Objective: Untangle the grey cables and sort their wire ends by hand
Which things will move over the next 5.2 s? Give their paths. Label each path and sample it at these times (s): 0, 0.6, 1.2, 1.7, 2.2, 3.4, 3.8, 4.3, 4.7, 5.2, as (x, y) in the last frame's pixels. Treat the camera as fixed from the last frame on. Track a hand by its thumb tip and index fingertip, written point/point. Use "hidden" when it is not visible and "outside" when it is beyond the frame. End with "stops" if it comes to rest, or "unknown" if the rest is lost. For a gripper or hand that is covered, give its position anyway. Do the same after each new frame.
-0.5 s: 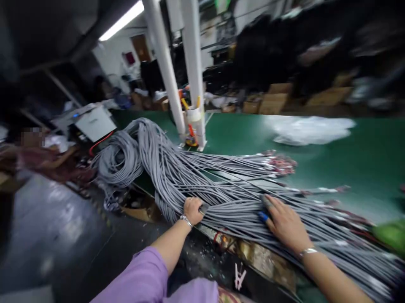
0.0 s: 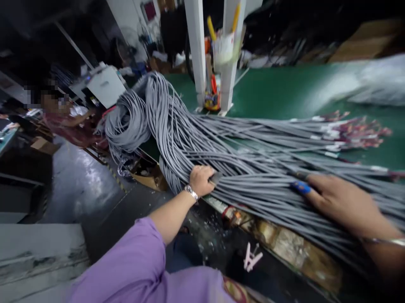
large bundle of grey cables: (250, 187) (248, 208) (299, 232) (308, 238) outside (275, 212) (272, 217) (272, 217) (272, 217) (293, 222)
left hand: (217, 177)/(212, 179) (213, 178)/(211, 178) (232, 172)/(226, 159) (217, 176)/(216, 176) unknown
right hand: (294, 185)/(301, 188) (299, 212)/(314, 215) (355, 272)/(355, 249) (373, 291)/(371, 265) (366, 283)/(361, 259) (336, 235)/(334, 215) (328, 234)/(332, 216) (357, 246)/(360, 229) (364, 244)/(373, 227) (373, 248)/(380, 231)

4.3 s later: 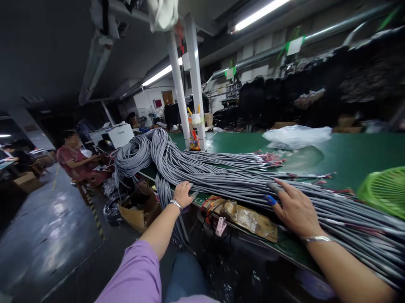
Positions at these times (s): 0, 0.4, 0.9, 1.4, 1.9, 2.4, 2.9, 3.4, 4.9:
large bundle of grey cables: (225, 185) (225, 185) (237, 187) (234, 184) (231, 185) (234, 190) (231, 171) (232, 180) (234, 179)
small bunch of grey cables: (165, 194) (165, 194) (165, 194) (165, 194) (165, 194) (165, 194) (165, 194) (165, 194) (187, 249)
left hand: (197, 194)/(195, 185) (205, 198)/(203, 188) (202, 199)/(208, 186) (201, 198)/(208, 187) (199, 194)/(207, 185) (202, 195)/(208, 191) (204, 165)/(205, 161) (209, 180)/(209, 177) (221, 195)/(223, 191)
right hand: (271, 198)/(270, 189) (273, 195)/(275, 188) (275, 195)/(277, 188) (279, 196)/(278, 188) (274, 197)/(275, 195) (280, 199)/(272, 192) (282, 209)/(279, 212) (246, 223)/(241, 217) (269, 285)/(255, 291)

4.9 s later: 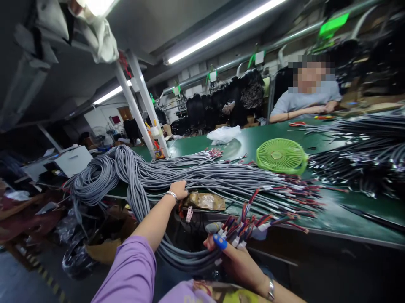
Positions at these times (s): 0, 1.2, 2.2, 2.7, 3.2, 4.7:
small bunch of grey cables: (170, 254) (163, 250) (154, 239) (162, 259) (152, 257) (150, 242)
left hand: (186, 192)/(187, 188) (160, 253)/(164, 251) (174, 268)/(172, 233) (197, 283)/(204, 260) (177, 264)/(175, 259) (172, 224)/(169, 219)
right hand: (217, 237)/(213, 248) (211, 234)/(207, 236) (178, 251)/(180, 241) (176, 268)/(178, 268) (157, 243)/(159, 241) (175, 256)/(170, 235)

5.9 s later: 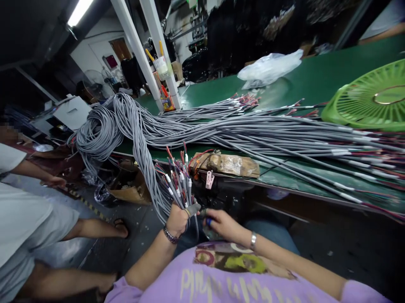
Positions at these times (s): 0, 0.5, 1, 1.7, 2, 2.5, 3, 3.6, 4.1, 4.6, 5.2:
left hand: (200, 205)/(197, 202) (209, 214)/(206, 205) (208, 210)/(204, 207) (203, 204)/(201, 202) (204, 203)/(201, 202) (201, 198)/(197, 193) (210, 210)/(207, 204) (202, 203)/(200, 202) (201, 200)/(197, 198) stops
right hand: (207, 221)/(203, 222) (201, 205)/(206, 206) (210, 193)/(212, 202) (201, 198)/(204, 201) (203, 199)/(205, 203) (203, 200)/(206, 202) (202, 197)/(207, 198) (202, 198)/(205, 202) (204, 200)/(207, 203) (206, 200)/(206, 203) (201, 198)/(202, 201)

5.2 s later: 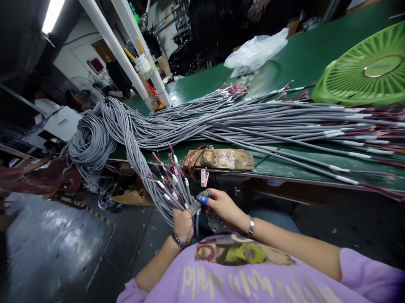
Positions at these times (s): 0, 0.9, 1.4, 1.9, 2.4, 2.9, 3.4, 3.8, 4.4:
left hand: (200, 201)/(196, 198) (197, 197)/(193, 196) (201, 195)/(196, 192) (204, 191)/(199, 187) (206, 193)/(200, 189) (201, 195)/(195, 191) stops
right hand: (197, 198)/(199, 200) (198, 198)/(202, 199) (210, 174)/(206, 185) (208, 168)/(200, 177) (208, 168)/(201, 175) (207, 173)/(201, 177) stops

